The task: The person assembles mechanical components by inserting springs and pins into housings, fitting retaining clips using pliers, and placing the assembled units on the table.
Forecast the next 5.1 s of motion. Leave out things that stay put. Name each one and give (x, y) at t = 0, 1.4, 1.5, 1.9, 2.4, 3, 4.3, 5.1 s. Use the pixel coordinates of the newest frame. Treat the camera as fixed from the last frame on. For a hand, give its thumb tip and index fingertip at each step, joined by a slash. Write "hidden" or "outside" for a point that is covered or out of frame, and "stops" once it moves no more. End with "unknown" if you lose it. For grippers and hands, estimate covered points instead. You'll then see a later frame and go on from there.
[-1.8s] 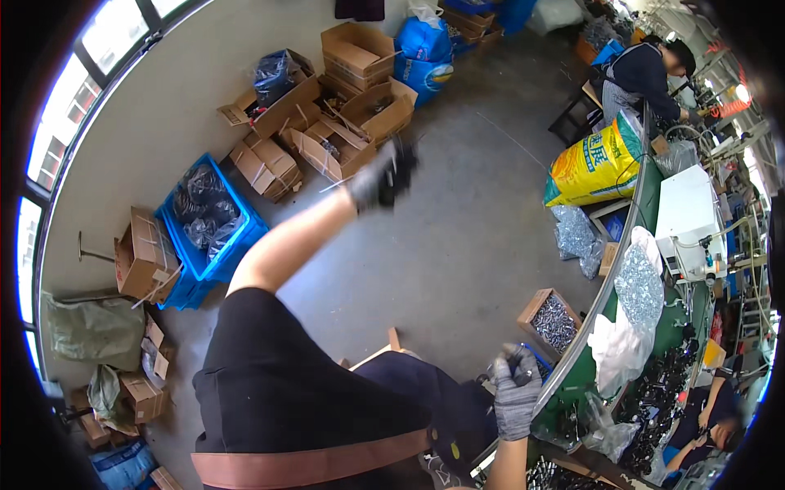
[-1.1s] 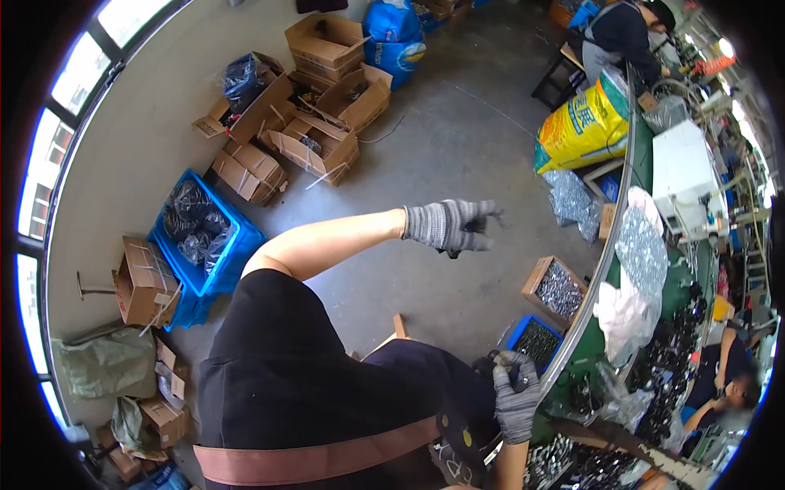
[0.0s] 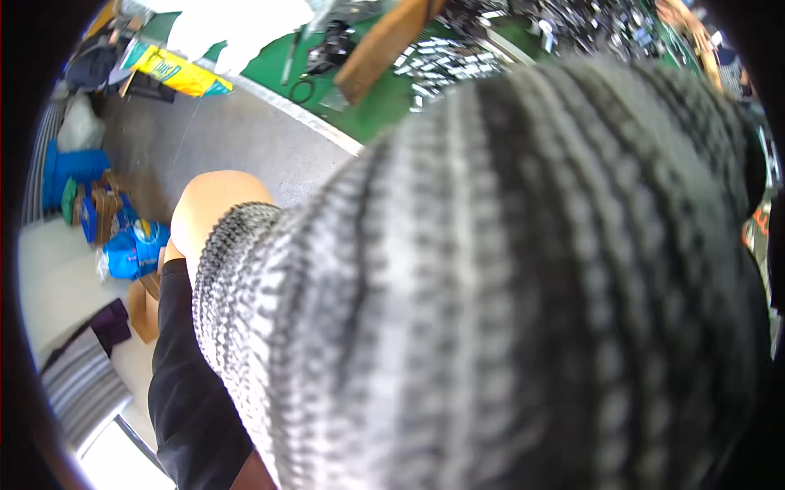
blue-handled pliers: hidden (587, 227) (590, 226) (590, 214) (590, 205) (596, 201) (655, 197) (638, 208)
black latch housing: hidden (517, 213) (512, 216) (511, 217) (518, 222) (519, 232) (547, 201) (556, 208)
left hand: (511, 230)/(537, 157) (562, 206)/(572, 205) (559, 207)/(564, 203) (557, 198)/(551, 188) (566, 206)/(561, 207) (563, 222)/(556, 221) (574, 169)/(574, 170) (569, 195)/(582, 182)
right hand: (516, 220)/(534, 185) (613, 238)/(640, 248) (611, 238)/(641, 247) (610, 219)/(644, 229) (614, 214)/(649, 209) (619, 208)/(652, 183) (704, 234)/(713, 187) (654, 190)/(657, 176)

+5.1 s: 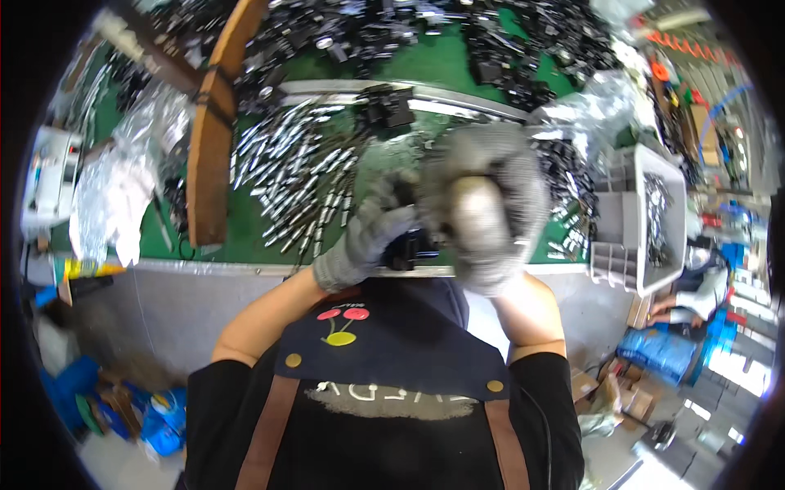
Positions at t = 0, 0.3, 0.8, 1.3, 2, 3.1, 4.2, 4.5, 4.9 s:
blue-handled pliers: (453, 222) (449, 231) (521, 192) (491, 172) (464, 187) (444, 193) (432, 182) (417, 179) (467, 197)
black latch housing: (405, 239) (403, 240) (401, 242) (393, 239) (401, 220) (409, 231) (412, 224) (411, 223) (405, 226)
left hand: (408, 219)/(420, 188) (409, 216)/(409, 180) (389, 192)/(415, 185) (386, 178)/(431, 192) (422, 168)/(432, 169) (416, 187)/(422, 138) (417, 200)/(427, 143) (419, 203)/(434, 149) (420, 214)/(432, 154)
right hand: (449, 199)/(451, 169) (387, 190)/(396, 155) (538, 187)/(527, 163) (468, 161)/(471, 142) (427, 187)/(435, 167) (414, 244)/(411, 172) (442, 180)/(532, 87) (431, 194)/(515, 83) (501, 166)/(555, 116)

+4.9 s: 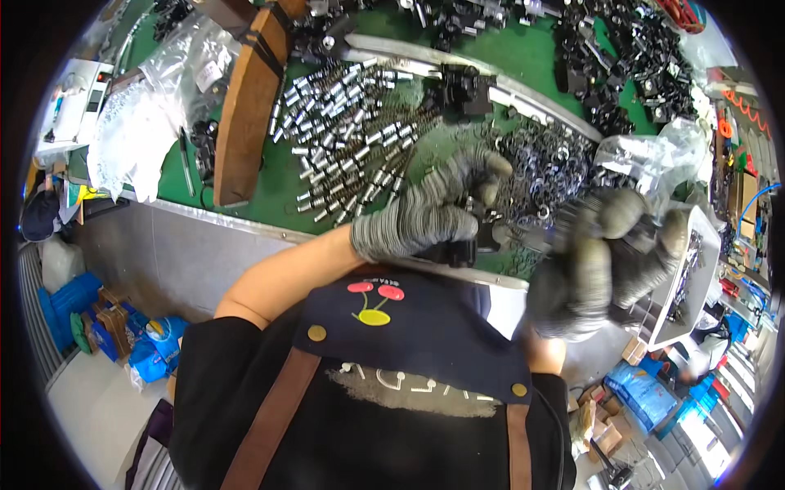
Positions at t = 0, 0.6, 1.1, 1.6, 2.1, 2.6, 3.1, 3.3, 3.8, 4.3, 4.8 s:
blue-handled pliers: (546, 238) hidden hidden (510, 118) (502, 150) (529, 228) (509, 174) (507, 178) (488, 177) (489, 174) (489, 169)
black latch housing: (464, 239) (477, 196) hidden hidden hidden hidden hidden hidden hidden hidden hidden
black latch housing: (462, 92) (462, 92) (462, 92) (380, 128) (352, 178) (420, 246) (433, 263) (434, 260) (435, 256) stops
steel pin with spring: hidden hidden hidden hidden (420, 137) (450, 200) (470, 248) (468, 248) hidden hidden hidden
left hand: (485, 232)/(511, 164) (508, 148)/(508, 150) outside (345, 75)/(397, 92) (308, 126)/(361, 128) (461, 222)/(464, 219) (473, 259)/(470, 244) (460, 239)/(464, 237) (459, 271)/(460, 257) (460, 267)/(464, 252) (465, 256)/(467, 249)
right hand: (595, 221)/(660, 184) (521, 196)/(519, 162) (480, 103)/(468, 55) (444, 104)/(460, 64) (411, 155)/(424, 116) (493, 261)/(559, 147) (534, 175)/(595, 133) (525, 182)/(595, 144) (504, 172)/(568, 156) (508, 167)/(568, 151) (494, 158)/(562, 143)

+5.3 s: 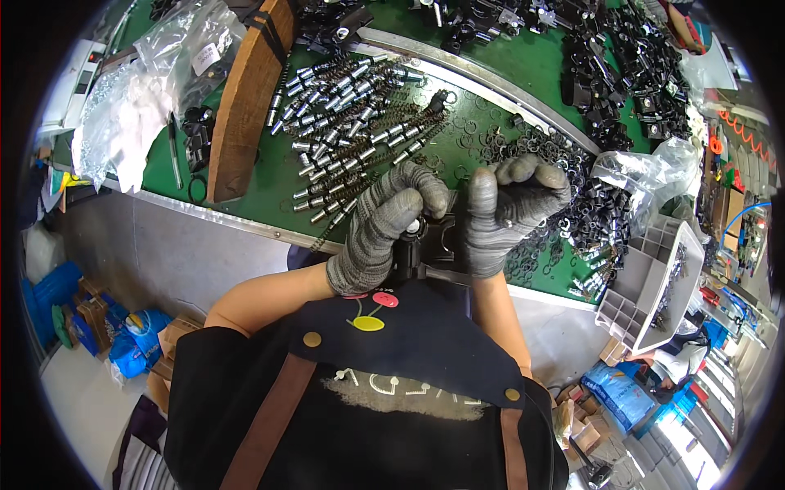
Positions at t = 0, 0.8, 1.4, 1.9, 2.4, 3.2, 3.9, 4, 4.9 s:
blue-handled pliers: (505, 208) (480, 185) (550, 246) (545, 265) (569, 221) (525, 186) (532, 180) (528, 189) (538, 207)
black latch housing: (415, 245) (408, 239) (461, 258) (471, 266) (465, 173) (448, 248) (444, 239) (444, 239) (448, 245)
steel pin with spring: (413, 225) (410, 217) (480, 237) hidden hidden (449, 233) (444, 225) (444, 225) (449, 230)
left hand: (418, 196)/(433, 205) (413, 187)/(428, 195) (485, 222)/(495, 206) (497, 238)/(503, 217) (503, 176)/(502, 137) (459, 205)/(478, 200) (453, 193)/(474, 201) (454, 192)/(473, 203) (461, 203)/(475, 204)
right hand: (467, 175)/(546, 167) (488, 178)/(559, 176) (673, 316)/(679, 200) (628, 307)/(637, 207) (600, 206)/(638, 199) (557, 188)/(591, 168) (568, 190)/(600, 171) (566, 196)/(597, 177) (561, 217)/(605, 209)

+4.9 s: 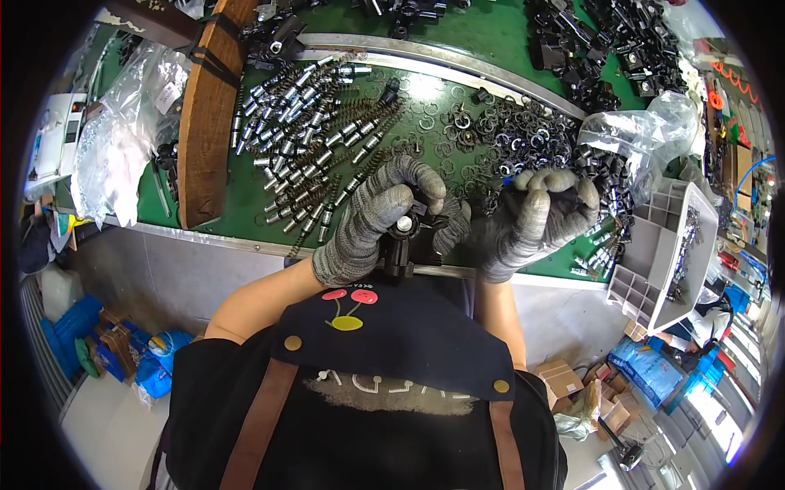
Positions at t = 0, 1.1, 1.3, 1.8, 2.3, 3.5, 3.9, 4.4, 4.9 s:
blue-handled pliers: (507, 185) (489, 181) (528, 212) (475, 261) (454, 250) (512, 253) (531, 288) (525, 195) (513, 180)
black latch housing: (405, 240) (407, 241) (432, 244) (443, 253) (446, 243) (440, 248) (436, 240) (456, 236) hidden
steel pin with spring: (404, 224) (411, 222) (443, 224) hidden hidden hidden hidden hidden hidden
left hand: (407, 194)/(435, 192) (414, 192)/(440, 191) (440, 196)/(465, 184) (467, 216)/(476, 186) (463, 224)/(464, 180) (446, 236)/(473, 181) (455, 224)/(466, 179) (479, 175)/(483, 152) outside
right hand: (532, 192)/(588, 177) (537, 193)/(581, 174) (686, 275)/(687, 167) (562, 319)/(563, 188) (522, 284)/(523, 193) (553, 244)/(635, 202) (483, 264)/(545, 240) (524, 171)/(533, 147) (481, 176)/(491, 154)

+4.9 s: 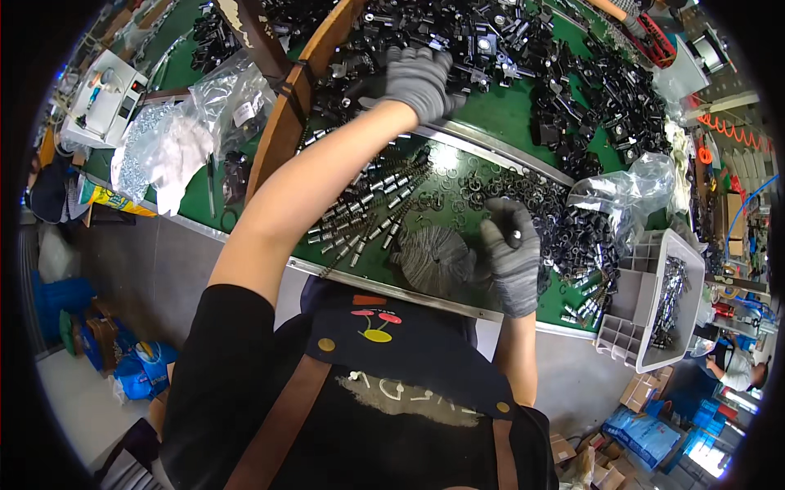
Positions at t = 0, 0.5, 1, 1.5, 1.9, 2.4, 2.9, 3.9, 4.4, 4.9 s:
blue-handled pliers: (509, 229) (515, 210) (522, 182) (502, 233) (484, 208) (502, 226) (473, 271) (464, 196) stops
black latch housing: hidden (447, 61) (404, 212) (422, 269) (417, 273) (423, 273) (430, 279) (425, 292) stops
steel pin with spring: hidden hidden (466, 175) (453, 262) (448, 268) (451, 267) (448, 275) (442, 287) stops
left hand: (456, 65)/(442, 41) (394, 59)/(402, 31) (386, 163)/(427, 172) (450, 246)/(456, 244) (441, 256)/(454, 253) (440, 254)/(455, 251) (416, 242)/(448, 251) (455, 267)/(452, 264) (456, 261)/(455, 263) (456, 260)/(455, 261)
right hand: (485, 225)/(493, 209) (396, 181)/(404, 170) (467, 178)/(477, 161) (497, 243)/(552, 173) (489, 201)/(543, 172) (521, 227)/(553, 202) (420, 290)/(433, 265) (473, 188)/(519, 170) stops

